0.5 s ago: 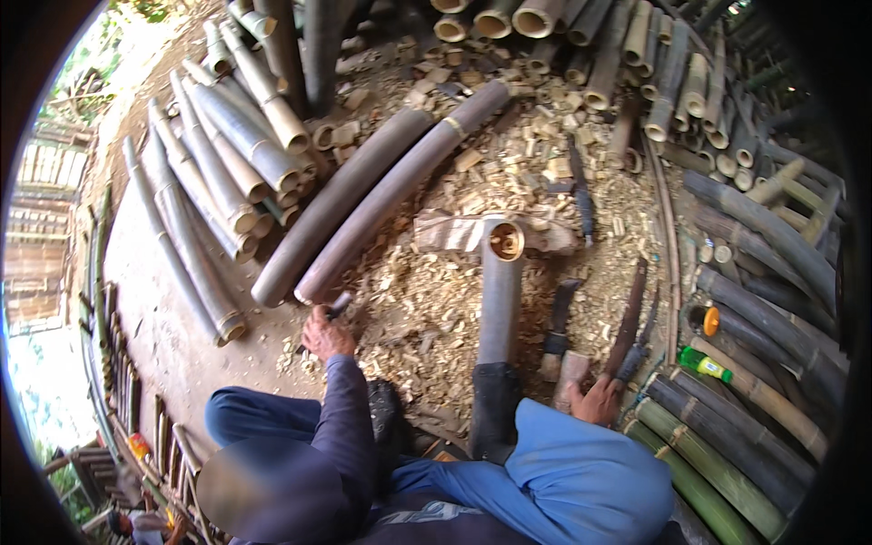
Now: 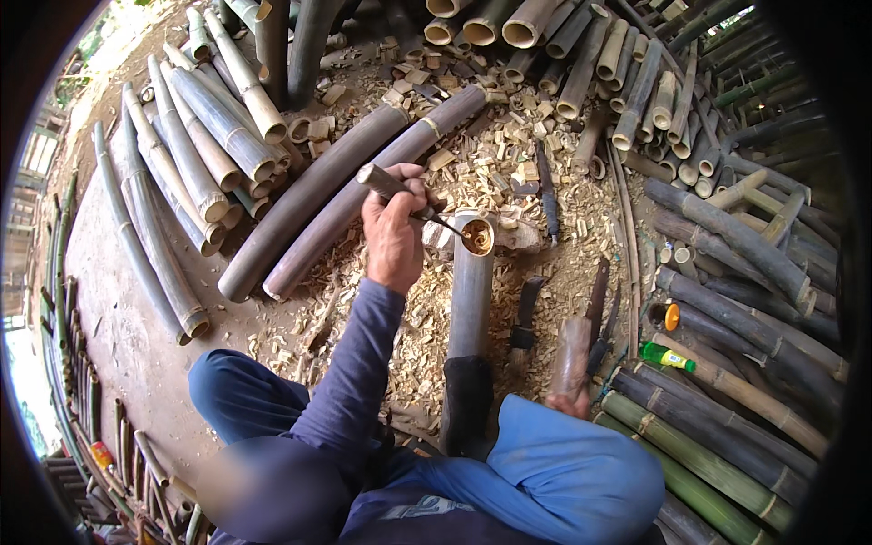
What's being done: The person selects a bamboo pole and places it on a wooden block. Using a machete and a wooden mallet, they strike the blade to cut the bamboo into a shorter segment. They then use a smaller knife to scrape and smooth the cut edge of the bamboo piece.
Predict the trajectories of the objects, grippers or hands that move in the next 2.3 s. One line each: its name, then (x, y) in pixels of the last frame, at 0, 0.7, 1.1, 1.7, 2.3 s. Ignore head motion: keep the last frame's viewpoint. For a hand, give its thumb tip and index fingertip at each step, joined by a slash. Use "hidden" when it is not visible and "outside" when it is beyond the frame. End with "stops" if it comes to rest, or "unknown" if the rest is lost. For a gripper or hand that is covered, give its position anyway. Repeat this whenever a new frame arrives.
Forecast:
wooden-handled chisel: (409, 202) (411, 212) (418, 222) (429, 240) hidden
wooden mallet club: (572, 361) (387, 156) (425, 202) (468, 175) (440, 214)
left hand: (416, 194)/(416, 173) (434, 191)/(438, 189) (456, 201)/(451, 189) (460, 220)/(470, 221) (458, 220)/(444, 200)
right hand: (552, 397)/(565, 379) (470, 237)/(421, 142) (484, 231)/(415, 158) (513, 240)/(496, 133) (494, 257)/(434, 173)

